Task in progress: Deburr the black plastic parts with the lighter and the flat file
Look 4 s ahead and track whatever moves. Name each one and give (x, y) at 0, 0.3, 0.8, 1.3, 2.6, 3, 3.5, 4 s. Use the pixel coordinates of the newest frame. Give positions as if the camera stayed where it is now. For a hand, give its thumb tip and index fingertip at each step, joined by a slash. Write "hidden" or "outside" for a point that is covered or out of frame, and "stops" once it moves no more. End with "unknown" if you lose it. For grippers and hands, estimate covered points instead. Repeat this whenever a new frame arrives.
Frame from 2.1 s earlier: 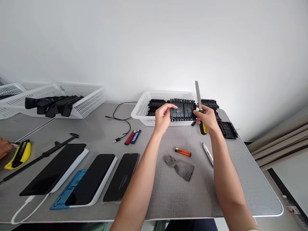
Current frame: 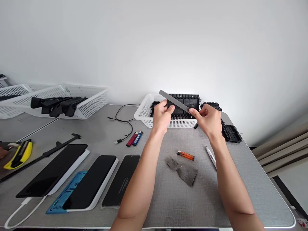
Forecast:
black plastic tray part: (184, 107) (183, 108) (183, 107) (181, 106) (183, 105) (188, 109) (187, 117) (181, 116)
flat file with yellow-black handle: (189, 110) (195, 110) (194, 110) (204, 105) (207, 100) (213, 101) (202, 104) (192, 111)
left hand: (176, 105)/(178, 101) (176, 106)/(175, 101) (176, 105)/(175, 101) (174, 106)/(172, 101) (176, 110)/(172, 104) (188, 114)/(186, 111) (188, 115)/(188, 110) (180, 111)/(174, 105)
right hand: (189, 110)/(202, 118) (193, 108)/(206, 118) (195, 108)/(208, 118) (204, 104)/(214, 116) (203, 104)/(207, 108) (200, 109)/(204, 107) (197, 112)/(201, 118) (193, 111)/(197, 119)

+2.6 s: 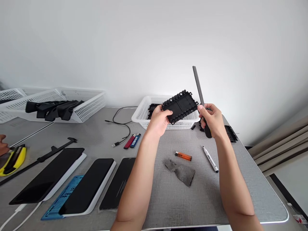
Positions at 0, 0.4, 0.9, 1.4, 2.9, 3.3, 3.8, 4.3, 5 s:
black plastic tray part: (180, 107) (184, 111) (183, 118) (178, 117) (174, 115) (174, 114) (175, 115) (174, 114) (177, 113)
flat file with yellow-black handle: (202, 102) (207, 103) (198, 105) (187, 112) (185, 115) (186, 114) (183, 115) (193, 110) (198, 106)
left hand: (173, 112)/(168, 106) (184, 116)/(182, 113) (184, 116)/(184, 112) (176, 113)/(171, 107) (172, 110)/(166, 106) stops
right hand: (198, 105)/(202, 109) (196, 110)/(200, 108) (192, 114)/(197, 119) (188, 112)/(193, 120) (186, 115)/(193, 124) (186, 114)/(192, 125) (184, 116)/(191, 125) (193, 111)/(198, 121) (191, 114)/(194, 112)

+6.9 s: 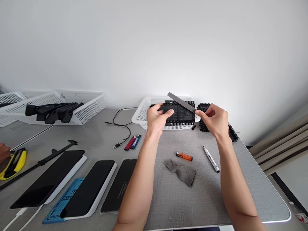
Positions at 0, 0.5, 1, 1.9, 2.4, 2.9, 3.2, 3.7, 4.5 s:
black plastic tray part: (179, 113) (182, 114) (184, 115) (180, 113) (180, 111) (178, 112) (177, 111) (177, 109) (185, 118)
flat file with yellow-black handle: (195, 111) (192, 113) (193, 114) (193, 113) (194, 111) (199, 108) (199, 107) (200, 105) (204, 104)
left hand: (175, 111)/(169, 105) (179, 112)/(174, 105) (181, 113)/(175, 105) (175, 110)/(169, 104) (175, 109)/(168, 104) (174, 110)/(167, 105) (174, 110)/(166, 105) (173, 109)/(164, 106) (186, 118)/(184, 113)
right hand: (194, 111)/(207, 119) (192, 113)/(206, 120) (194, 114)/(206, 120) (193, 113)/(208, 121) (195, 110)/(209, 119) (198, 108)/(210, 118) (200, 107)/(212, 117) (201, 106)/(211, 117) (192, 112)/(195, 109)

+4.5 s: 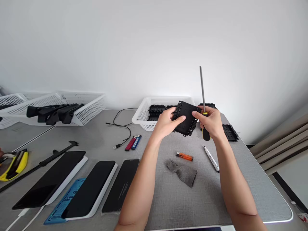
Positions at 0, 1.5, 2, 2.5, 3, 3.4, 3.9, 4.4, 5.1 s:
black plastic tray part: (185, 118) (172, 113) (174, 113) (173, 112) (183, 106) (180, 105) (176, 101) stops
flat file with yellow-black handle: (204, 104) (191, 109) (189, 109) (195, 114) (208, 107) (205, 103) (192, 109) (187, 113) (190, 114)
left hand: (186, 118)/(184, 113) (174, 111)/(166, 107) (174, 110)/(166, 106) (177, 109)/(168, 106) (164, 98)/(171, 102) (176, 105)/(175, 101) (172, 104)/(171, 98) stops
right hand: (192, 112)/(195, 109) (190, 111)/(191, 117) (189, 110)/(190, 117) (192, 106)/(187, 117) (195, 107)/(199, 105) (198, 104)/(199, 108) (192, 109)/(195, 122) (186, 112)/(195, 125) (189, 111)/(198, 124)

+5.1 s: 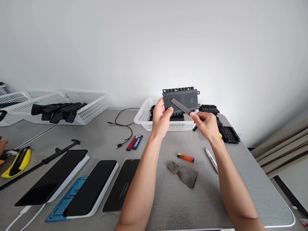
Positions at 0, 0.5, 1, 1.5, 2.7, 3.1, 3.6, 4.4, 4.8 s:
black plastic tray part: (180, 101) (176, 100) (174, 105) (173, 107) (176, 110) (177, 114) (176, 113) (177, 112) (182, 112)
flat file with yellow-black handle: (192, 115) (195, 117) (204, 115) (203, 117) (202, 115) (195, 119) (197, 118) (214, 106) (204, 113)
left hand: (175, 106)/(175, 97) (173, 106)/(173, 97) (169, 103)/(167, 100) (170, 105)/(167, 101) (171, 115)/(166, 110) (169, 118)/(164, 114) (168, 118)/(162, 114) (169, 116)/(163, 113) (179, 114)/(172, 110)
right hand: (191, 113)/(199, 125) (192, 114)/(200, 126) (201, 113)/(213, 124) (200, 114)/(210, 124) (200, 111)/(208, 124) (192, 114)/(205, 125) (194, 115)/(207, 126) (215, 103)/(210, 115) (192, 112)/(196, 114)

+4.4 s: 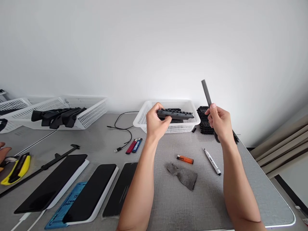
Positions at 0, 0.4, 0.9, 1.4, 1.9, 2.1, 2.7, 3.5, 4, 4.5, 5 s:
black plastic tray part: (175, 114) (180, 115) (182, 112) (175, 107) (183, 110) (182, 113) (179, 117) stops
flat file with yellow-black handle: (211, 108) (201, 115) (203, 114) (195, 114) (205, 114) (205, 113) (200, 117) (199, 121) (198, 123) (200, 121) (201, 121)
left hand: (167, 119)/(161, 116) (177, 117)/(170, 113) (179, 115)/(172, 107) (171, 111)/(167, 105) (178, 114)/(176, 108) (175, 114)/(172, 112) (174, 119)/(174, 108) (172, 119)/(168, 117) (172, 120)/(169, 118) (172, 119)/(168, 117) (170, 120)/(166, 116)
right hand: (211, 105)/(207, 117) (190, 114)/(194, 116) (193, 114)/(197, 114) (190, 121)/(190, 104) (190, 114)/(202, 120) (192, 116)/(198, 117) (190, 119)/(186, 119) (194, 113)/(206, 125) (190, 117)/(209, 127) (191, 116)/(207, 126) (193, 115)/(209, 126)

